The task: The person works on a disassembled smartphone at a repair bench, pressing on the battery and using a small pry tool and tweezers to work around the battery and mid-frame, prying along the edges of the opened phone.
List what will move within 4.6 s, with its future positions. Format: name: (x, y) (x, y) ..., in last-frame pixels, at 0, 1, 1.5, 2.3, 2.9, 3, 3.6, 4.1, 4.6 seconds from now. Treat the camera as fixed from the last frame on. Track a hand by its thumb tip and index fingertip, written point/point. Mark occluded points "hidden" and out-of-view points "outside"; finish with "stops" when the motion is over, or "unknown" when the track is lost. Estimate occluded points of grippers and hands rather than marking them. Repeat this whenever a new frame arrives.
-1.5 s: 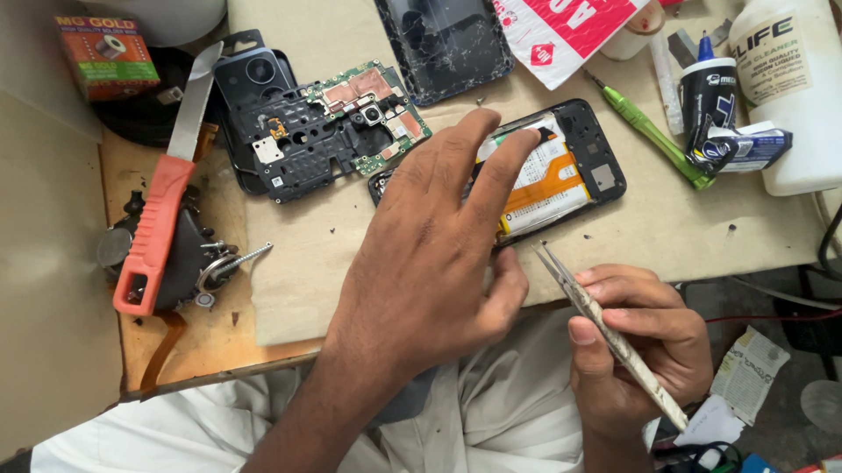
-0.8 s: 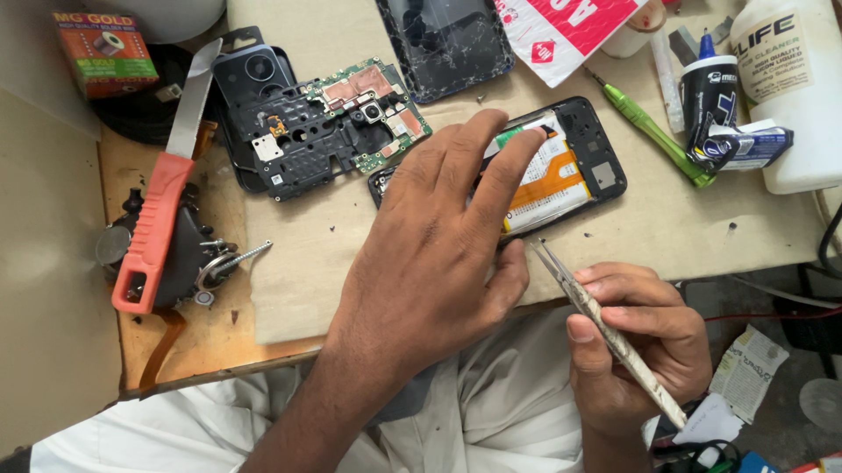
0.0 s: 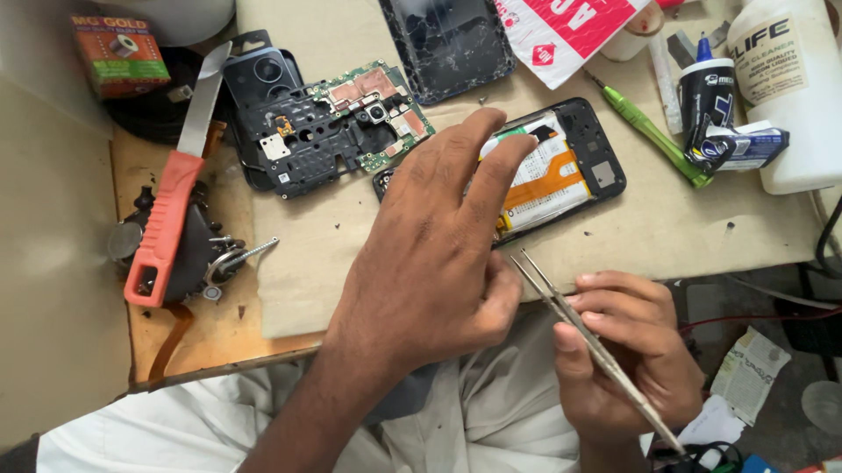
metal tweezers with tape-wrapped handle: (596, 349) (598, 343) (604, 337) (612, 332) (614, 328) (615, 328) (617, 329) (620, 326) (624, 322)
right hand: (558, 316)/(595, 315) (563, 312)/(597, 308) (571, 310)/(602, 306) (577, 306)/(603, 307) (575, 304)/(603, 305) (577, 303)/(605, 307) (580, 303)/(606, 308) (581, 300)/(604, 304) (582, 295)/(607, 300)

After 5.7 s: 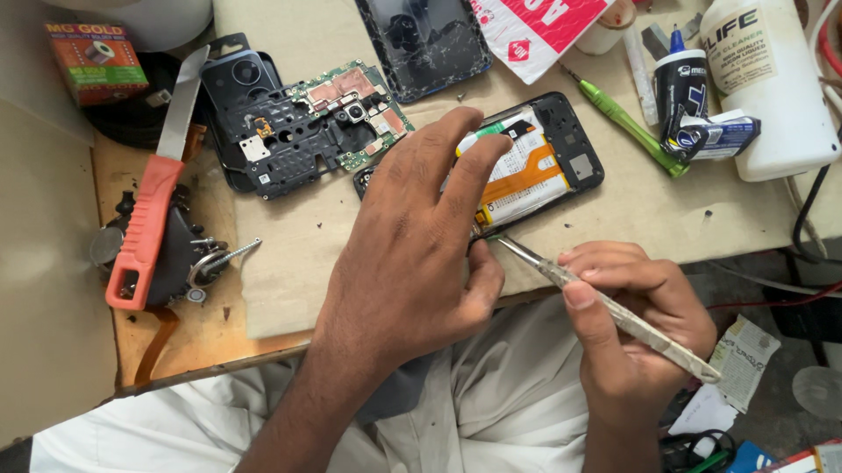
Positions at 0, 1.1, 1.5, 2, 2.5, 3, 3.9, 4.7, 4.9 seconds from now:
metal tweezers with tape-wrapped handle: (608, 307) (630, 273) (630, 268) (641, 273) (634, 293) (634, 300) (610, 318) (574, 337) (583, 339)
left hand: (472, 257)/(492, 138) (468, 260)/(485, 146) (465, 260)/(485, 150) (470, 267)/(495, 163) (466, 262)/(489, 197) (498, 284)/(505, 256) (372, 254)/(360, 241) (361, 256)/(354, 239) (358, 253)/(354, 239)
right hand: (571, 283)/(591, 290) (589, 251)/(595, 247) (586, 249)/(596, 246) (606, 255)/(620, 250) (588, 308)/(616, 289) (599, 325)/(631, 309) (549, 295)/(586, 286) (529, 304)/(560, 313) (535, 305)/(571, 314)

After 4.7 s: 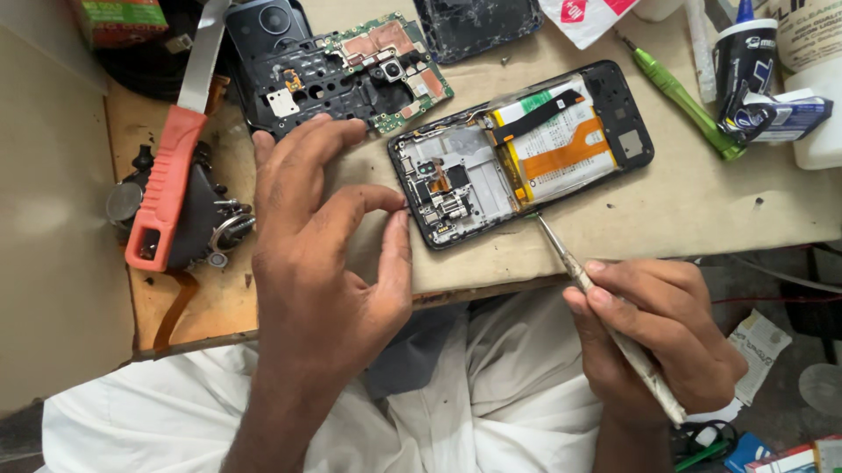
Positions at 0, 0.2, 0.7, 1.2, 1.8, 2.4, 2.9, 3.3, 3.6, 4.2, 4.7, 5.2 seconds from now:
metal tweezers with tape-wrapped handle: (610, 319) (620, 322) (606, 319) (599, 322) (631, 311) (627, 307) (637, 307) (632, 311) (605, 317) (603, 320) (623, 313) (637, 311)
left hand: (395, 226)/(391, 207) (392, 223)/(391, 207) (394, 219)/(384, 212) (396, 218)/(382, 211) (396, 216)/(383, 216) (396, 216)/(385, 209) (399, 219)/(392, 207) (428, 239)/(407, 187) (428, 239)/(403, 178) (423, 236)/(402, 183) stops
right hand: (563, 284)/(598, 295) (570, 286)/(610, 297) (562, 286)/(598, 294) (556, 286)/(588, 294) (591, 280)/(625, 294) (582, 277)/(617, 288) (590, 277)/(624, 285) (582, 289)/(620, 291) (558, 290)/(597, 295) (554, 287)/(594, 299) (579, 284)/(622, 283) (590, 273)/(632, 271)

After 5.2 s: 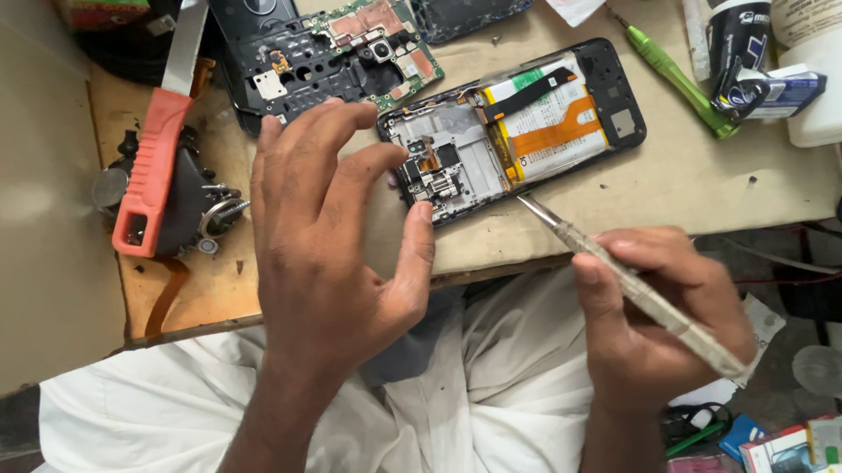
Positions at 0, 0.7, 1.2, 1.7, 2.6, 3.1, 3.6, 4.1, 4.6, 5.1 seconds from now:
metal tweezers with tape-wrapped handle: (630, 286) (666, 251) (660, 270) (626, 283) (604, 287) (598, 273) (604, 272) (602, 272) (600, 271) (619, 270)
left hand: (418, 213)/(395, 159) (411, 218)/(382, 161) (411, 218)/(387, 170) (408, 220)/(387, 172) (440, 250)/(346, 89) (439, 253)/(353, 89) (440, 252)/(361, 89) (438, 252)/(359, 91) (437, 249)/(365, 96) (441, 247)/(369, 90)
right hand: (583, 250)/(625, 247) (587, 217)/(635, 212) (587, 243)/(628, 241) (609, 274)/(630, 273) (606, 289)/(622, 277) (599, 273)/(614, 264) (608, 271)/(622, 264) (604, 270)/(620, 263) (598, 270)/(616, 261) (619, 267)/(637, 263)

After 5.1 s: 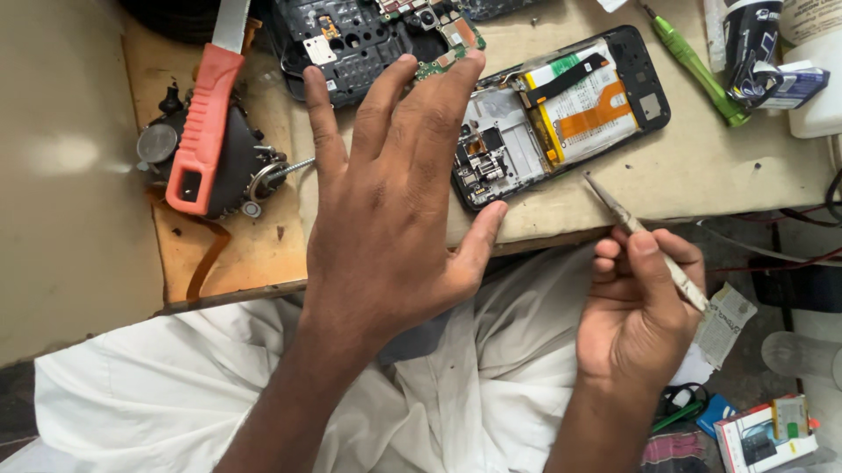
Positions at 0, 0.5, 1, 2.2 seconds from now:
left hand: (502, 210)/(469, 47) (502, 213)/(468, 62) (502, 216)/(468, 78) (503, 220)/(468, 79)

